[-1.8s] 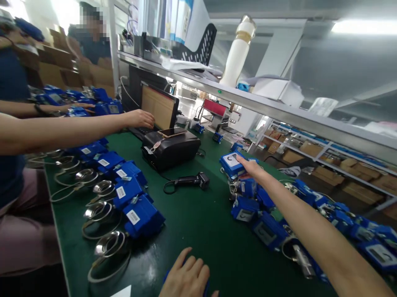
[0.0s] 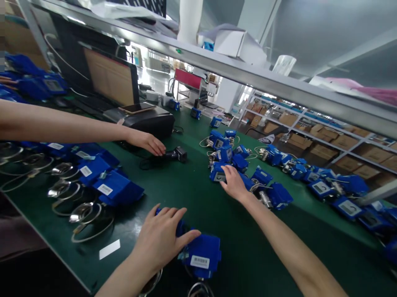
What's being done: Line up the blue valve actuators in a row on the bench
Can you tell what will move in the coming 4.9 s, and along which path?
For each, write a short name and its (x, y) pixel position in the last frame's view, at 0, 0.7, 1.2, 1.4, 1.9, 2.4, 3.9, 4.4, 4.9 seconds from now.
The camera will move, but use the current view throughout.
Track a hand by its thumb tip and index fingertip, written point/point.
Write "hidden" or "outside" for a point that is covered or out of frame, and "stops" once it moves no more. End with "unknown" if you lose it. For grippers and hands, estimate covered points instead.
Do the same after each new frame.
blue valve actuator: (218, 172) (211, 180) (210, 187) (231, 191) (294, 291) (269, 279) (233, 280) stops
blue valve actuator: (245, 181) (245, 181) (245, 181) (245, 181) (245, 181) (245, 181) (273, 241) (267, 246) (309, 283)
left hand: (196, 229)/(185, 210) (190, 230)/(184, 218) (184, 231)/(180, 216) (190, 231)/(183, 217) stops
right hand: (220, 184)/(220, 170) (210, 177)/(210, 171) (208, 187)/(208, 180) (229, 197)/(227, 182) outside/(280, 262) (264, 280)/(256, 240) (284, 257)/(274, 222) (263, 264)/(285, 236) (317, 282)/(303, 255)

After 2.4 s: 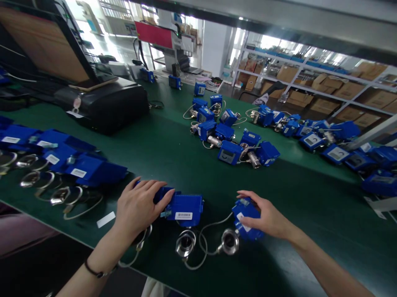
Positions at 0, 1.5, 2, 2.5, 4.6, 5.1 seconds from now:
blue valve actuator: (248, 219) (213, 226) stops
blue valve actuator: (230, 153) (257, 192) (252, 196) (285, 217) (249, 236) (249, 236)
blue valve actuator: (268, 153) (268, 153) (268, 153) (268, 153) (296, 191) (310, 216)
right hand: (241, 221)/(238, 193) (264, 202)/(257, 176) (247, 210)/(265, 186) (288, 216)/(281, 198) (296, 199)/(310, 185) (316, 232)/(315, 201)

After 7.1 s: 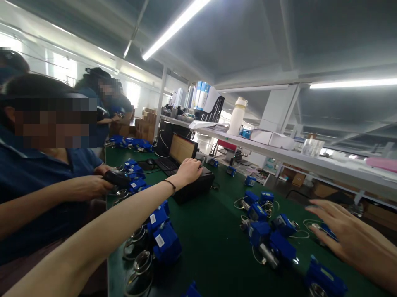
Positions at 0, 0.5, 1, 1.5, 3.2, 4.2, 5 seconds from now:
left hand: (203, 169)/(201, 168) (193, 133)/(193, 133) (196, 126)/(198, 128) (201, 128)/(202, 129) unknown
right hand: (295, 212)/(290, 200) (220, 137)/(220, 136) (204, 123)/(202, 124) (204, 126)/(206, 127) unknown

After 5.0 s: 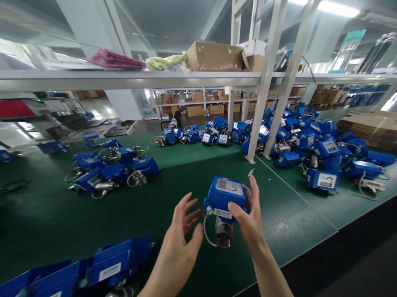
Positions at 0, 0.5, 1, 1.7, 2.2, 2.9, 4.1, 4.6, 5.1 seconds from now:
blue valve actuator: (226, 198) (182, 207) (151, 227) (145, 234) (138, 235) (135, 237) (141, 234) (172, 222) (187, 223)
small pale green sticker: (251, 172) (220, 173) (157, 222) (138, 243) (129, 243) (131, 243) (156, 237) hidden hidden
left hand: (206, 219)/(194, 192) (168, 218)/(170, 206) (107, 224)/(158, 207) (101, 235)/(150, 215) (102, 232)/(144, 213) (98, 235)/(141, 215) (110, 235)/(147, 218) (164, 223)/(156, 216) (189, 251)/(165, 223)
right hand: (229, 204)/(251, 178) (174, 254)/(216, 186) (166, 204)/(172, 216) (141, 224)/(154, 231) (131, 224)/(147, 229) (134, 223)/(147, 229) (143, 221)/(152, 201) (183, 228)/(189, 200) (188, 249)/(200, 201)

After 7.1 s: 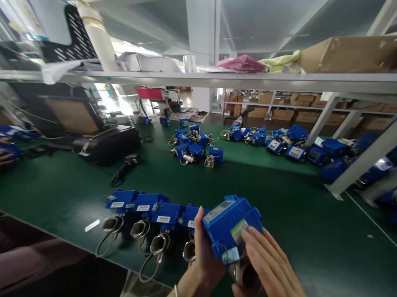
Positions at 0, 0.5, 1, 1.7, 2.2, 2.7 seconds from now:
blue valve actuator: (231, 229) (252, 231) (254, 239) (255, 235) (257, 243) (221, 225)
left hand: (205, 206)/(238, 207) (245, 228)/(229, 214) (257, 263)/(238, 224) (140, 236)/(148, 224) (114, 213)/(121, 203) (133, 216)/(139, 194)
right hand: (241, 277)/(249, 244) (250, 258)/(270, 222) (266, 242)/(260, 229) (248, 244)/(257, 225) (255, 246)/(263, 222) (209, 237)/(217, 211)

